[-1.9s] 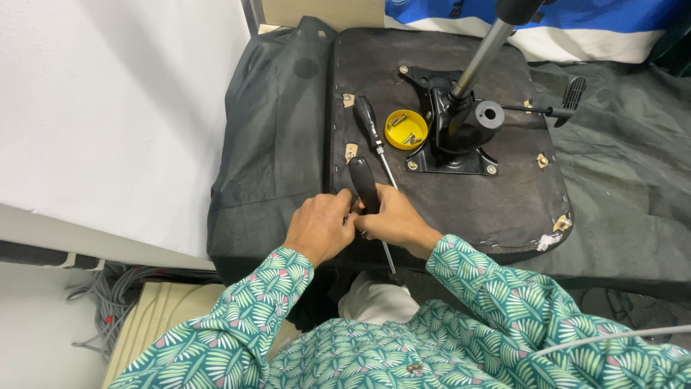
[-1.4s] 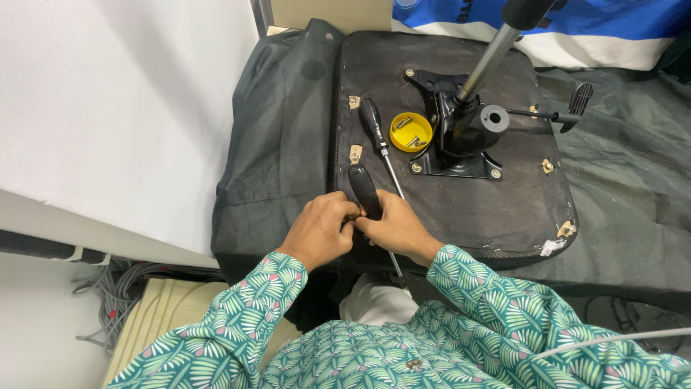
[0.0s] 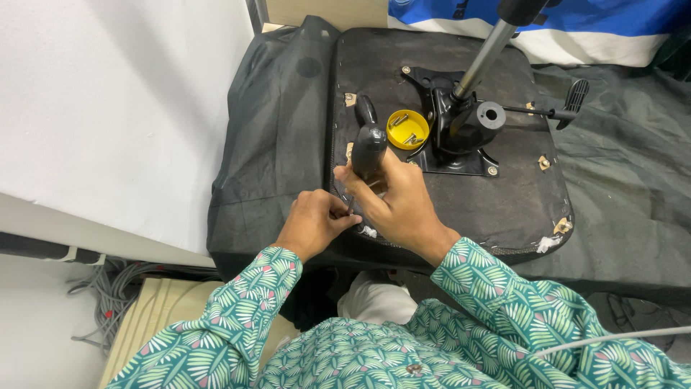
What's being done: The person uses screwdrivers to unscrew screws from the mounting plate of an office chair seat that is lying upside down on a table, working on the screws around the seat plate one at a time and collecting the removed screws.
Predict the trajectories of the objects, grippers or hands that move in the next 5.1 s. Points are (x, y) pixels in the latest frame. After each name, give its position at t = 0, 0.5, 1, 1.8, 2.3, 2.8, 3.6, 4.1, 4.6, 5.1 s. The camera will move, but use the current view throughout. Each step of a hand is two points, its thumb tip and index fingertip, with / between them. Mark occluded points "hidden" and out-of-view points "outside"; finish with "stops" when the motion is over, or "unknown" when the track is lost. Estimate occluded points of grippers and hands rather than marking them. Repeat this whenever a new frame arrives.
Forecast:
black-handled screwdriver with thick shaft: (364, 168) (361, 170) (362, 171) (376, 192) (374, 204) (373, 200) (368, 168) (366, 177) (371, 177) (363, 183)
right hand: (343, 176)/(351, 163) (343, 188)/(352, 167) (341, 186)/(352, 166) (366, 204)/(367, 195) (362, 217)/(362, 210) (357, 209)/(362, 208) (349, 180)/(359, 160) (345, 192)/(350, 168) (349, 191)/(354, 175) (344, 205)/(339, 187)

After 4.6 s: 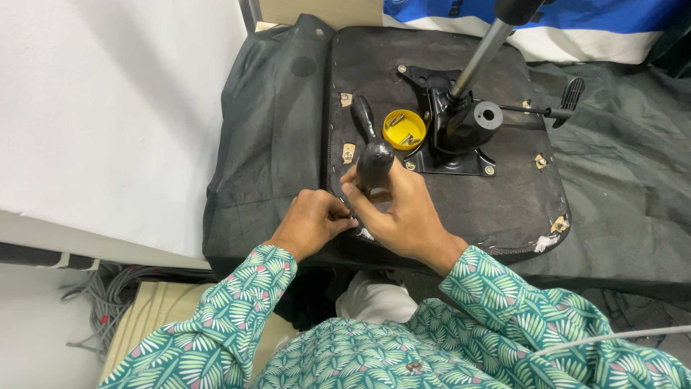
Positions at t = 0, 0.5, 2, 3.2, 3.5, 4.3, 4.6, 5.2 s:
black-handled screwdriver with thick shaft: (370, 178) (361, 185) (369, 208) (404, 184) (434, 229) stops
black-handled screwdriver with thin shaft: (369, 128) (369, 128) (369, 128) (369, 128) (369, 128) (355, 131) (364, 135) (381, 156)
right hand: (347, 191)/(353, 175) (342, 206)/(337, 188) (355, 223)/(357, 217) (398, 186)/(413, 168) (385, 167)/(394, 152) (356, 132)/(373, 105) (375, 123)/(369, 117) (396, 148)/(406, 112)

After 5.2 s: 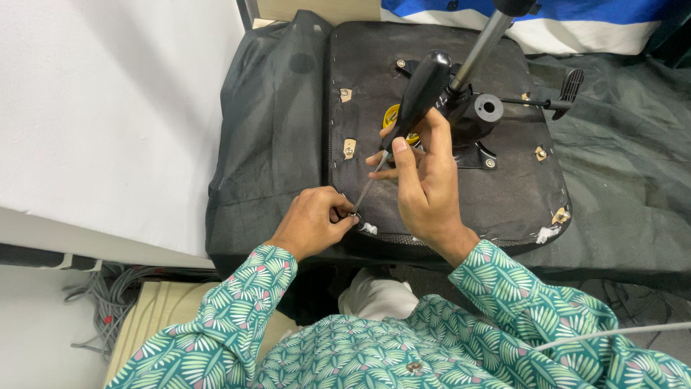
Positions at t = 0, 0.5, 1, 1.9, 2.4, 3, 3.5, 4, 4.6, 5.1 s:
black-handled screwdriver with thin shaft: (391, 146) (392, 156) (383, 169) (355, 154) (375, 150) (371, 162) (385, 184) (376, 207) stops
left hand: (356, 221)/(352, 211) (357, 217)/(350, 210) (356, 216)/(351, 210) (357, 218)/(347, 212) (357, 217)/(349, 209) (356, 219)/(350, 212) (349, 218)/(353, 210) (350, 215)/(336, 219) (352, 221)/(352, 217) (349, 218)/(352, 212)
right hand: (397, 143)/(407, 106) (378, 164)/(407, 129) (355, 177)/(373, 159) (342, 165)/(354, 149) (355, 153)/(358, 143) (365, 169)/(356, 132) (367, 199)/(371, 190) (362, 220)/(365, 214) (360, 220)/(363, 211) (359, 215)/(362, 210)

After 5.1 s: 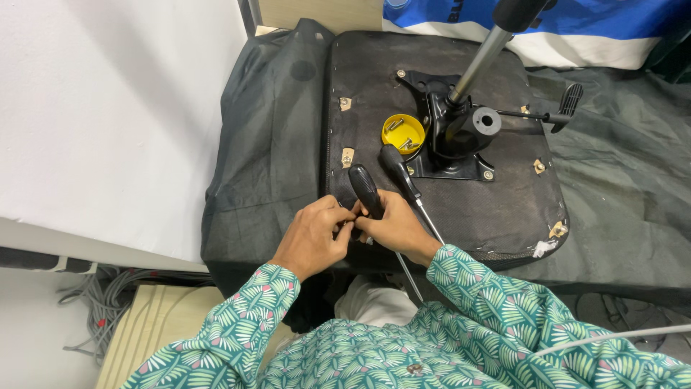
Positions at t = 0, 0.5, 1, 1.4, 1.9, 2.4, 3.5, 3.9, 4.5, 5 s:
black-handled screwdriver with thin shaft: (376, 211) (390, 177) (403, 157) (394, 162) (383, 171) (363, 166) (373, 209) stops
right hand: (358, 222)/(361, 217) (384, 154)/(379, 159) (392, 142)/(391, 136) (373, 154)/(379, 148) (356, 173)/(371, 164) (342, 169)/(347, 157) (362, 224)/(361, 210) (363, 220)/(360, 210) (361, 227)/(356, 213) (362, 229)/(359, 216)

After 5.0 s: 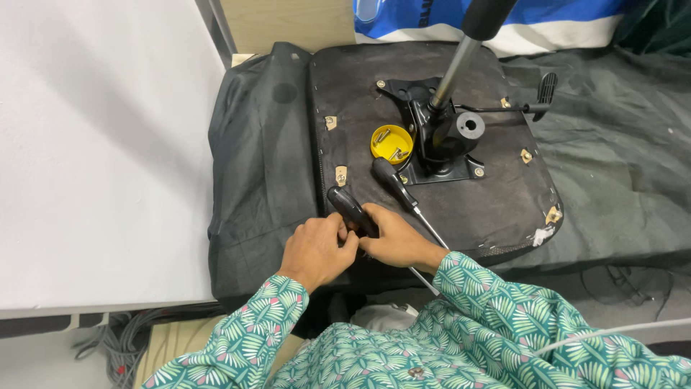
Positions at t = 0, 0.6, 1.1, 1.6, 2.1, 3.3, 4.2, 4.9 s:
black-handled screwdriver with thick shaft: (405, 198) (405, 198) (398, 185) (404, 185) (391, 173) (360, 198) (373, 202) (366, 226)
black-handled screwdriver with thin shaft: (369, 228) (375, 199) stops
left hand: (353, 235)/(342, 237) (352, 250)/(342, 245) (354, 247)/(345, 243) (354, 245)/(347, 235) (350, 246)/(350, 232) (356, 243)/(350, 234) (358, 249)/(352, 241) (349, 250)/(350, 243)
right hand: (362, 243)/(357, 230) (367, 203)/(375, 182) (384, 185)/(399, 173) (395, 185)/(405, 173) (391, 164)/(412, 130) (347, 222)/(357, 198) (358, 229)/(354, 198) (359, 244)/(361, 239)

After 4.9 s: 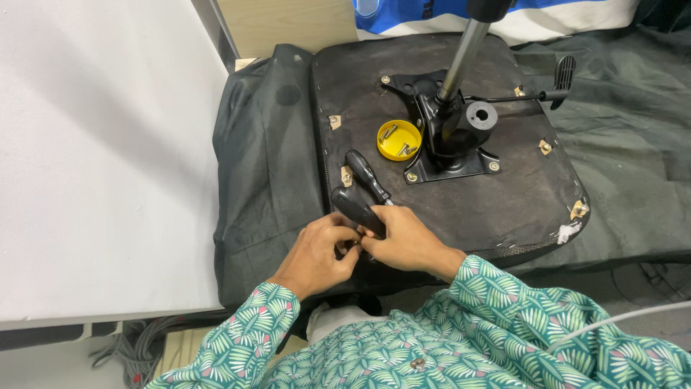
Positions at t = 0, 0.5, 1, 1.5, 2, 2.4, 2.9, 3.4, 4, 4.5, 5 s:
black-handled screwdriver with thick shaft: (375, 224) (375, 224) (377, 223) (377, 223) (375, 186) (371, 184) (360, 196) (367, 197) (358, 218) (388, 189) (371, 230)
left hand: (357, 250)/(358, 242) (358, 247)/(358, 243) (358, 241)/(346, 250) (360, 249)/(360, 240) (355, 252)/(360, 244) (362, 247)/(355, 242) (361, 248)/(357, 241) (365, 250)/(357, 243) (362, 250)/(356, 243) (365, 253)/(359, 243) (361, 245)/(362, 236)
right hand: (367, 243)/(369, 238) (367, 239)/(367, 238) (369, 238)/(369, 237) (367, 240)/(368, 237) (364, 178)/(359, 187) (348, 199)/(356, 197) (341, 221)/(350, 208) (354, 229)/(348, 204) (348, 240)/(348, 216) (370, 214)/(366, 206) (372, 247)/(372, 238)

